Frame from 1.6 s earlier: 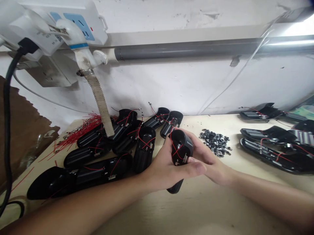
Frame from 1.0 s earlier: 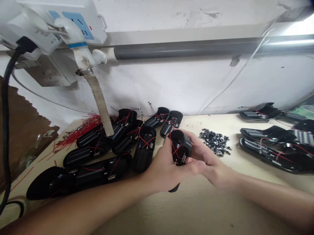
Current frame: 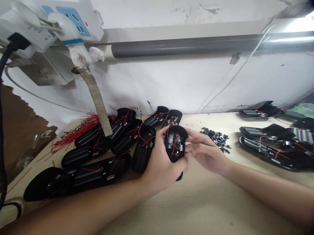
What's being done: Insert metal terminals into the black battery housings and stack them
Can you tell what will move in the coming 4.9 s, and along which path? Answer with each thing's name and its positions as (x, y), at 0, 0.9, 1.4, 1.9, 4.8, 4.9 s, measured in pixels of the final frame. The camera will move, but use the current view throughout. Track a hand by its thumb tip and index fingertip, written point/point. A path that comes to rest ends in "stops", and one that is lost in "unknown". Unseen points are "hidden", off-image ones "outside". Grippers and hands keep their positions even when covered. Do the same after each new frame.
black battery housing with red wires: (176, 149) (181, 147) (180, 146) (187, 136) (125, 150) (125, 150)
black battery housing with red wires: (272, 152) (272, 152) (272, 152) (272, 152) (220, 143) (199, 149)
left hand: (189, 155)/(173, 129) (186, 162)/(179, 133) (187, 159)/(178, 132) (192, 152)/(172, 129) (200, 161)/(189, 143) (201, 161)/(186, 136)
right hand: (186, 149)/(174, 131) (185, 156)/(180, 136) (184, 153)/(179, 135) (191, 136)/(192, 124) (228, 117)/(210, 120) (212, 122)/(195, 127)

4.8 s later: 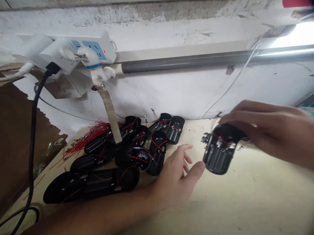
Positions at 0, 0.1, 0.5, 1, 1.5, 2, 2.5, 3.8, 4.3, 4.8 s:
black battery housing with red wires: (222, 148) (202, 154) (183, 155) (183, 156) (182, 157) (177, 154) (176, 154) (177, 154) (180, 157) (184, 159)
small black terminal piece: hidden hidden hidden hidden (196, 121) (186, 146) (186, 147) (186, 148) hidden hidden
left hand: (204, 165)/(193, 148) (205, 165)/(190, 142) (196, 158)/(182, 143) (195, 157)/(181, 144) (194, 163)/(181, 143) (184, 150)/(173, 141) (180, 147)/(172, 138) (181, 148)/(175, 140) (185, 150)/(183, 145) (202, 169)/(184, 133)
right hand: (228, 124)/(211, 126) (213, 128)/(198, 133) (208, 114)/(205, 116) (208, 130)/(206, 133) (197, 123)/(196, 123) (187, 147)/(185, 145) (188, 150)/(186, 146) (187, 151)/(186, 150) (191, 153)/(188, 138) (192, 165)/(183, 137)

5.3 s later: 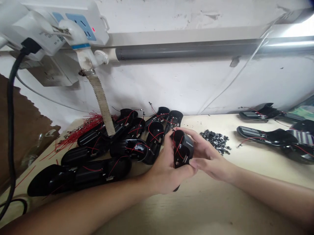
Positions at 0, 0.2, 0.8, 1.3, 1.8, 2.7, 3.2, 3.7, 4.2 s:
black battery housing with red wires: (182, 154) (182, 154) (182, 154) (183, 154) (182, 153) (186, 149) (183, 147) (191, 127) (177, 134)
left hand: (197, 167)/(185, 135) (197, 168)/(185, 136) (201, 171)/(185, 132) (210, 179)/(189, 139) (204, 165)/(189, 138) (192, 162)/(183, 132) (195, 161)/(178, 130) (197, 175)/(190, 140) (214, 223)/(216, 228)
right hand: (188, 163)/(177, 131) (187, 162)/(178, 131) (188, 160)/(178, 129) (188, 162)/(179, 131) (186, 158)/(178, 132) (191, 157)/(182, 136) (187, 152)/(182, 134) (195, 129)/(196, 118) (187, 137)/(189, 125)

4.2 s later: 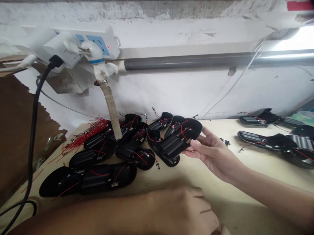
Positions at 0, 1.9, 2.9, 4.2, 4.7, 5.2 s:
black battery housing with red wires: (181, 138) (139, 139) stops
black battery housing with red wires: (266, 141) (260, 135) (185, 144) (191, 150) (185, 161) (184, 164)
left hand: (219, 226)/(221, 232) (199, 178)/(199, 165) (190, 152)/(175, 130) (196, 157)/(183, 139) (192, 152)/(186, 146) (192, 158)/(185, 149)
right hand: (190, 141)/(191, 130) (262, 137)/(249, 128) unknown

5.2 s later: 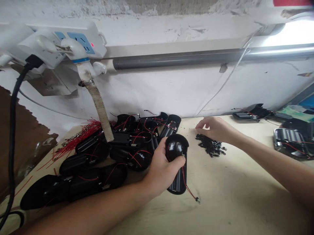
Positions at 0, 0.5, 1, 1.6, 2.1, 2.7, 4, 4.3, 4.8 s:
black battery housing with red wires: (177, 163) (173, 160) (173, 159) (173, 158) (177, 160) (182, 167) (181, 166) (181, 165) (180, 162)
left hand: (185, 157)/(179, 148) (177, 149)/(174, 143) (176, 145)/(174, 141) (174, 142)/(172, 141) (175, 141)/(177, 142) (175, 144)/(186, 143) (180, 152)/(188, 145) (179, 152)/(188, 145) (180, 150)/(181, 145)
right hand: (198, 128)/(197, 130) (195, 153)/(189, 154) (198, 203)/(196, 198) (196, 183)/(201, 188) (197, 148)/(195, 149) (189, 146)/(189, 152) (185, 151)/(182, 151) (186, 149)/(180, 149) (203, 120)/(201, 122)

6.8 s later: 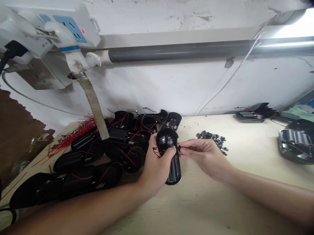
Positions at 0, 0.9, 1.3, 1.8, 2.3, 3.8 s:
black battery housing with red wires: (170, 155) (171, 156) (170, 157) (174, 159) (176, 161) (177, 162)
left hand: (174, 147)/(168, 140) (174, 147)/(169, 141) (177, 147)/(171, 141) (190, 163)/(183, 143) (193, 169)/(189, 146) (208, 177)/(190, 146)
right hand: (181, 151)/(179, 145) (180, 153)/(180, 150) (180, 151)/(183, 151) (184, 157)/(176, 132) (185, 165)/(173, 136) (184, 164)/(176, 136)

